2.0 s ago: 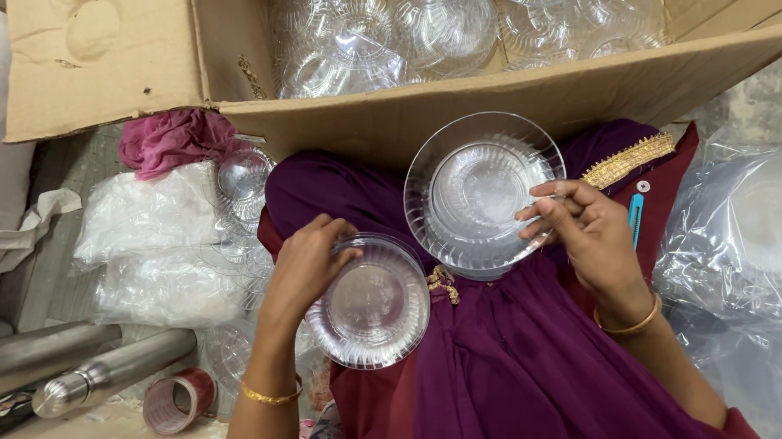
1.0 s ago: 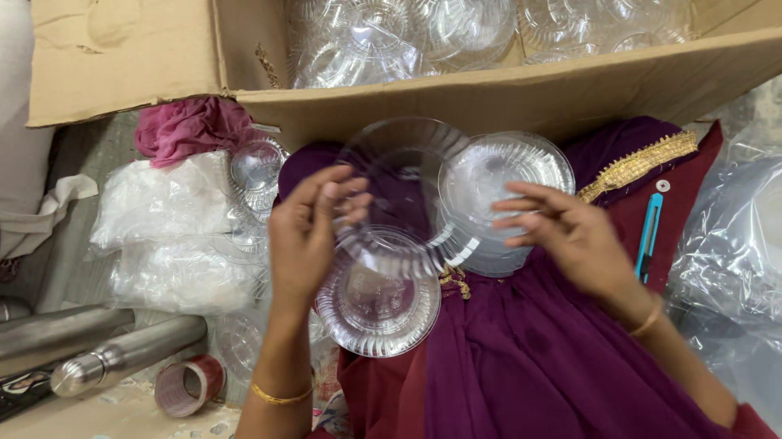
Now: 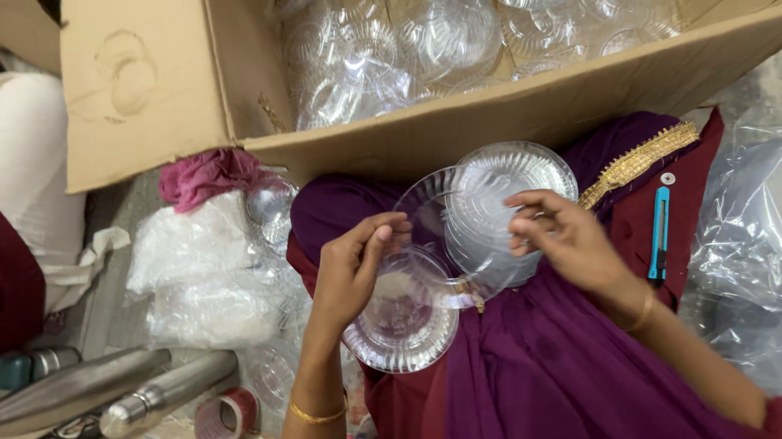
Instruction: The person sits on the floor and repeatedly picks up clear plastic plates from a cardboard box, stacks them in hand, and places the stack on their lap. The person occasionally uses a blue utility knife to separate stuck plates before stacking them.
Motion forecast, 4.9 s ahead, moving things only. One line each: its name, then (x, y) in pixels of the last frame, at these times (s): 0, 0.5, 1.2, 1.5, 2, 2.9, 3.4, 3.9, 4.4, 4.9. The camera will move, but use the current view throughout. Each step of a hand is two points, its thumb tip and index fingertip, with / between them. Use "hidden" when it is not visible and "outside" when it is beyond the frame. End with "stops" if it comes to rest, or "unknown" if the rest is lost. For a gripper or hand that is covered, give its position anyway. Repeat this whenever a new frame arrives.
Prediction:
blue utility knife: (660, 234) (660, 234) (660, 234) (660, 234) (649, 223) (612, 228) (616, 229) (610, 216) (615, 218) (599, 221)
clear plastic plate: (462, 238) (510, 194) hidden hidden hidden hidden hidden hidden hidden hidden
clear plastic plate: (398, 311) (404, 302) (509, 196) (520, 184) (502, 175) (473, 173) (491, 175) (502, 183) (510, 187) (504, 184)
left hand: (382, 228)/(396, 217) (394, 242)/(392, 237) (410, 229)/(403, 199) (484, 233)/(484, 160) (490, 212)/(461, 165) (480, 212)/(450, 171) (492, 217)/(468, 171) (500, 225)/(478, 177) (507, 226)/(489, 180) (505, 225)/(484, 180)
right hand: (522, 225)/(511, 208) (523, 227)/(511, 212) (585, 201)/(579, 185) (597, 207)/(587, 197) (628, 243)/(650, 218) (615, 240)/(596, 210) (602, 226)/(582, 191) (536, 266)/(581, 220) (544, 265)/(569, 193) (540, 253)/(571, 214)

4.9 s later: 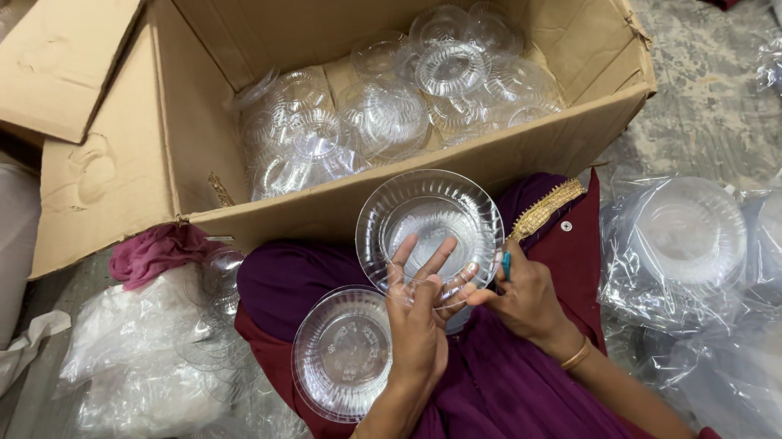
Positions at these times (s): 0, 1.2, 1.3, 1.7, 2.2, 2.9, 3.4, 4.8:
blue utility knife: (506, 265) (510, 252) (508, 255) (498, 259) (483, 270) (524, 248) (449, 272) (531, 265)
clear plastic plate: (430, 239) (431, 235) (431, 234) (422, 234) (416, 227) (445, 253) (446, 247) hidden
clear plastic plate: (354, 352) (354, 352) (354, 352) (354, 352) (354, 352) (355, 350) (367, 304) hidden
left hand: (432, 275)/(414, 237) (429, 267)/(413, 232) (428, 266)/(413, 231) (426, 263)/(409, 230) (428, 256)/(405, 225) (337, 307)/(335, 279) (313, 269)/(318, 264) (323, 279)/(332, 262)
right hand: (469, 298)/(497, 261) (478, 295)/(493, 245) (479, 287)/(492, 252) (479, 279)/(490, 268) (462, 283)/(471, 262) (501, 252)/(513, 229) (426, 283)/(426, 260) (506, 243)/(493, 240)

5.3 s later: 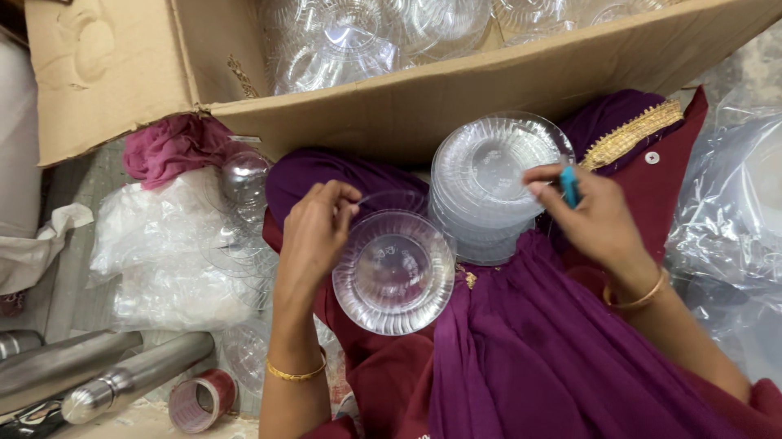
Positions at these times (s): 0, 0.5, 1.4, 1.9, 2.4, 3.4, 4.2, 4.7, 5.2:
blue utility knife: (569, 188) (535, 205) (579, 216) (536, 258) (529, 257) (568, 309) (513, 208) (573, 213) (592, 277)
clear plastic plate: (393, 259) (443, 213) (504, 166) (504, 166) (504, 166) (504, 166) hidden hidden hidden
clear plastic plate: hidden (393, 274) (453, 234) (472, 339) (479, 337) (463, 339) (509, 167) hidden hidden
clear plastic plate: hidden hidden (393, 274) (393, 274) (393, 274) (393, 274) (436, 216) (479, 212) (477, 328)
left hand: (354, 205)/(352, 201) (373, 188)/(366, 189) (381, 192)/(389, 166) (487, 252)/(492, 252) (505, 255)/(507, 257) (490, 251)/(492, 249) (361, 192)/(360, 184) (415, 190)/(421, 144) (442, 244)/(487, 219)
right hand: (533, 188)/(528, 176) (500, 209)/(485, 209) (597, 192)/(565, 170) (587, 360)/(544, 272) (593, 360)/(516, 269) (561, 347)/(577, 318) (478, 221)/(476, 202) (530, 214)/(518, 211) (618, 378)/(582, 292)

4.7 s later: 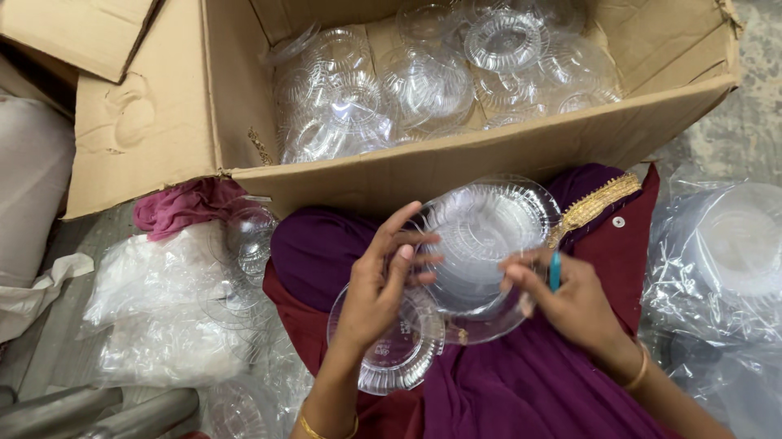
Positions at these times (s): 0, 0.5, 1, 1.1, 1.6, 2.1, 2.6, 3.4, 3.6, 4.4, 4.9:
blue utility knife: (555, 271) (576, 332) (550, 320) (551, 324) (564, 379) (577, 244) (534, 265) (544, 263) (560, 278) (631, 256) (566, 278)
clear plastic plate: (468, 268) (467, 379) (475, 389) (475, 390) (462, 383) (493, 222) (490, 226) hidden hidden hidden hidden
clear plastic plate: (385, 334) (385, 334) (385, 334) (385, 334) (385, 334) (383, 328) (433, 301) (493, 228) (493, 228) hidden hidden
clear plastic plate: hidden hidden hidden hidden hidden hidden hidden (421, 301) (442, 284) (522, 210) (499, 223)
clear plastic plate: hidden hidden hidden hidden hidden hidden hidden hidden hidden (323, 234) (457, 246)
left hand: (409, 248)/(415, 207) (434, 298)/(474, 275) (454, 306)/(502, 287) (456, 309)/(503, 288) (431, 305)/(475, 280) (380, 278)/(371, 261) (393, 227)/(415, 237) (361, 245)/(354, 239) (389, 233)/(382, 236) (251, 224)/(274, 219) (382, 222)/(403, 206)
right hand: (516, 271)/(505, 268) (607, 434)/(567, 347) (595, 433)/(525, 319) (597, 436)/(536, 330) (568, 421)/(556, 380) (556, 233)/(564, 221) (498, 271)/(492, 269) (509, 272)/(500, 250) (527, 261)/(506, 250) (600, 226)/(600, 220) (526, 261)/(522, 238)

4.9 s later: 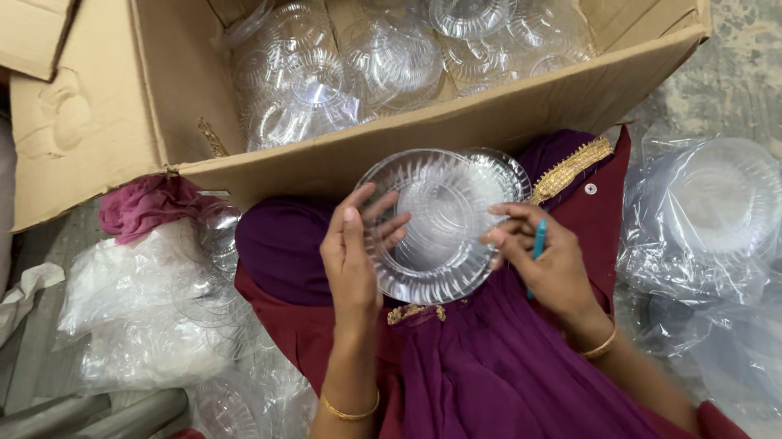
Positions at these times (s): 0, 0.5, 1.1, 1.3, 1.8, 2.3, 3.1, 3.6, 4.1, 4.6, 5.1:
blue utility knife: (538, 250) (606, 232) (610, 233) (572, 216) (593, 204) (559, 174) (554, 183) stops
large cardboard box: (409, 71) (409, 71) (409, 71) (409, 71) (400, 84) (400, 55) (400, 55) (399, 58) (404, 63) stops
tall stack of clear plastic plates: (458, 219) (458, 219) (458, 219) (458, 219) (458, 219) (467, 220) (458, 256) (477, 252) (466, 231) (474, 235) (471, 249)
clear plastic plate: (430, 226) (499, 194) (462, 209) hidden hidden hidden hidden hidden hidden hidden hidden
clear plastic plate: hidden (361, 212) (499, 199) (477, 201) hidden hidden hidden hidden hidden hidden hidden
clear plastic plate: hidden hidden (332, 253) (328, 221) (465, 216) hidden hidden hidden hidden hidden hidden
bunch of clear plastic plates: hidden hidden hidden hidden (392, 62) (392, 62) (392, 62) (392, 62) (392, 62) (386, 76) (389, 77)
left hand: (347, 208)/(370, 188) (284, 210)/(308, 184) (282, 216)/(298, 206) (254, 214)/(260, 187) (384, 185)/(396, 196) (437, 228)/(433, 208) (474, 153)/(464, 95) (453, 166)/(450, 154) (409, 218)/(412, 209) (432, 236)/(433, 215) (351, 45)/(291, 1)
right hand: (499, 236)/(495, 212) (570, 204)/(562, 192) (572, 212)/(562, 201) (535, 218)/(541, 199) (582, 203)/(592, 181) (508, 221)/(522, 184) (470, 256)/(455, 212) (494, 243)/(490, 204) (492, 237)/(479, 181) (407, 113)/(383, 47) (415, 34)/(378, 27)

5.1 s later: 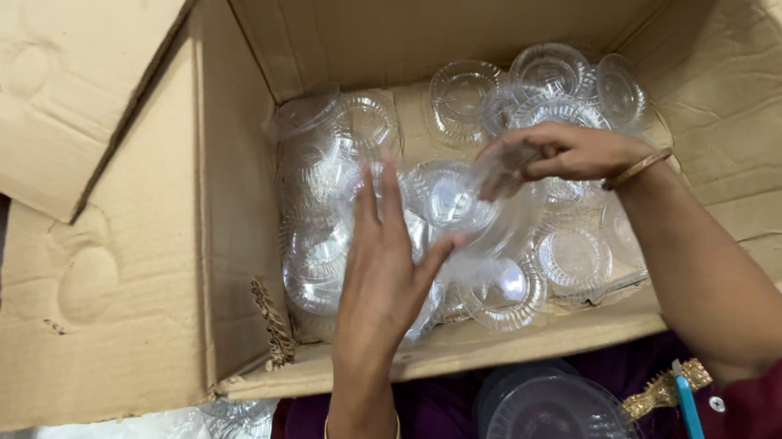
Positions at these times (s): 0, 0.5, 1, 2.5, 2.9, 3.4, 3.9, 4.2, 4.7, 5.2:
bunch of clear plastic plates: (477, 219) (392, 227) (364, 209) (486, 319) outside outside outside outside outside outside
clear plastic plate: hidden hidden hidden outside (664, 314) outside outside outside outside hidden
left hand: (478, 235)/(404, 164) (357, 235)/(340, 213) (334, 230)/(315, 210) (400, 290)/(408, 234) outside/(422, 400) outside/(468, 423) outside/(509, 423) outside/(500, 420) outside/(447, 403) outside/(466, 391)
right hand: (517, 180)/(470, 159) (464, 194)/(487, 167) (447, 189)/(448, 159) outside outside/(768, 335) outside outside outside outside/(637, 420) outside/(717, 421)

